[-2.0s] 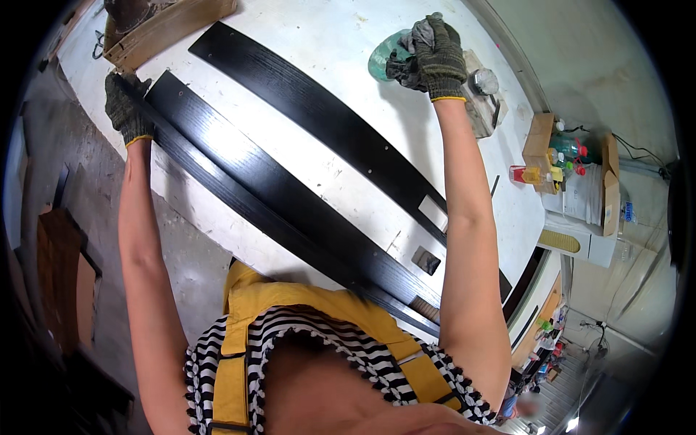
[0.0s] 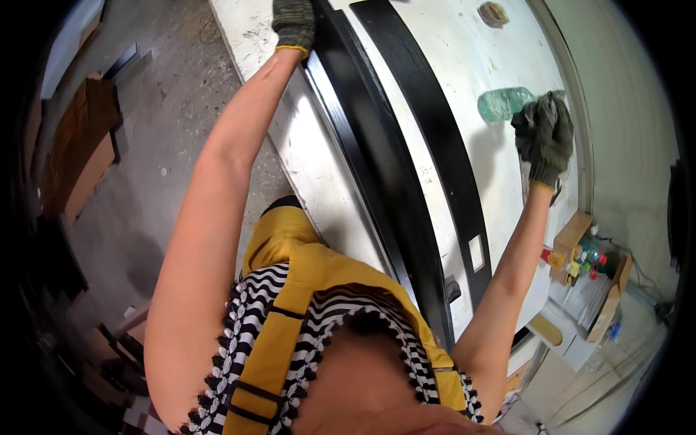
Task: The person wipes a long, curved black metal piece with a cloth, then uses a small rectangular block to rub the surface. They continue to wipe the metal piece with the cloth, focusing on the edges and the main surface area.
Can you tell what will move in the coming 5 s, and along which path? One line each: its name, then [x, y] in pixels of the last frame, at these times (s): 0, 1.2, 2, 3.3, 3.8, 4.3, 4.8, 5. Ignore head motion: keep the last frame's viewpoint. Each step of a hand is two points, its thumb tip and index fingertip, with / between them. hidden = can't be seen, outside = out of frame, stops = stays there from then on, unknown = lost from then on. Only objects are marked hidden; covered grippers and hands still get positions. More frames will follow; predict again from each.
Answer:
long black piece with raised edge: [375, 174] [392, 173] [399, 192] [401, 217] [404, 215] [399, 180] [397, 176] [400, 183]
gray cloth: [533, 125] [440, 204] [346, 74] [368, 134] [365, 130] [328, 39] [319, 33] [322, 44]
right hand: [535, 108]/[543, 94] [458, 221]/[447, 176] [359, 79]/[356, 31] [361, 148]/[369, 87] [368, 140]/[376, 82] [332, 31]/outside [313, 8]/outside [337, 37]/[333, 2]

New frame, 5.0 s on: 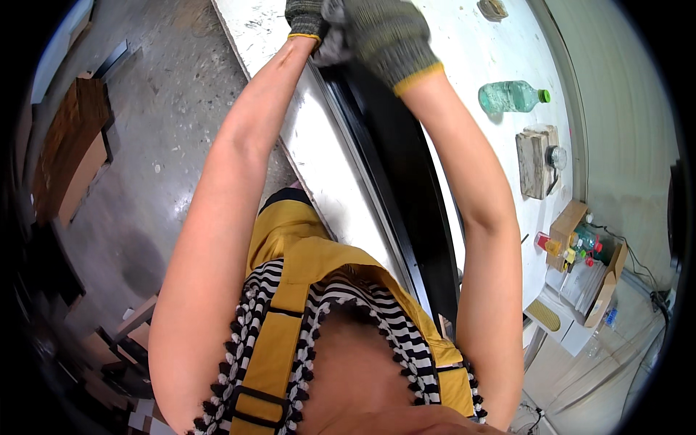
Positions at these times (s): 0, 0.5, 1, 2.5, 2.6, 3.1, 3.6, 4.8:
long black piece with raised edge: [405, 174] [397, 176] [385, 162] [401, 166] [403, 172] [397, 189] [390, 179] [381, 176]
gray cloth: [335, 35] [406, 174] [407, 181] [425, 210] [429, 235] [354, 67] [452, 296] [448, 303]
right hand: [350, 29]/outside [418, 188]/[422, 143] [417, 201]/[427, 163] [435, 232]/[440, 195] [437, 252]/[444, 216] [381, 80]/[390, 44] [448, 317]/[460, 302] [443, 309]/[457, 293]

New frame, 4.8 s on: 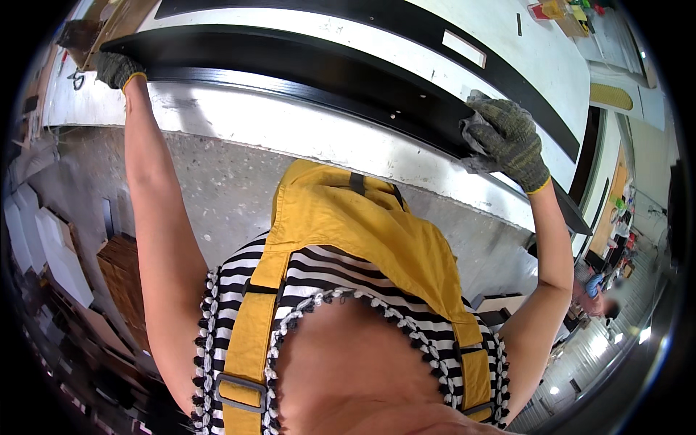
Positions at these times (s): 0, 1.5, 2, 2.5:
long black piece with raised edge: [343, 78] [345, 107] [349, 108] [349, 101]
gray cloth: [484, 130] [379, 37] stops
small dark rectangular block: hidden [492, 108] [479, 111] [499, 68]
right hand: [479, 140]/[474, 111] [497, 57]/[493, 40] [493, 122]/[477, 99] [507, 69]/[504, 52]

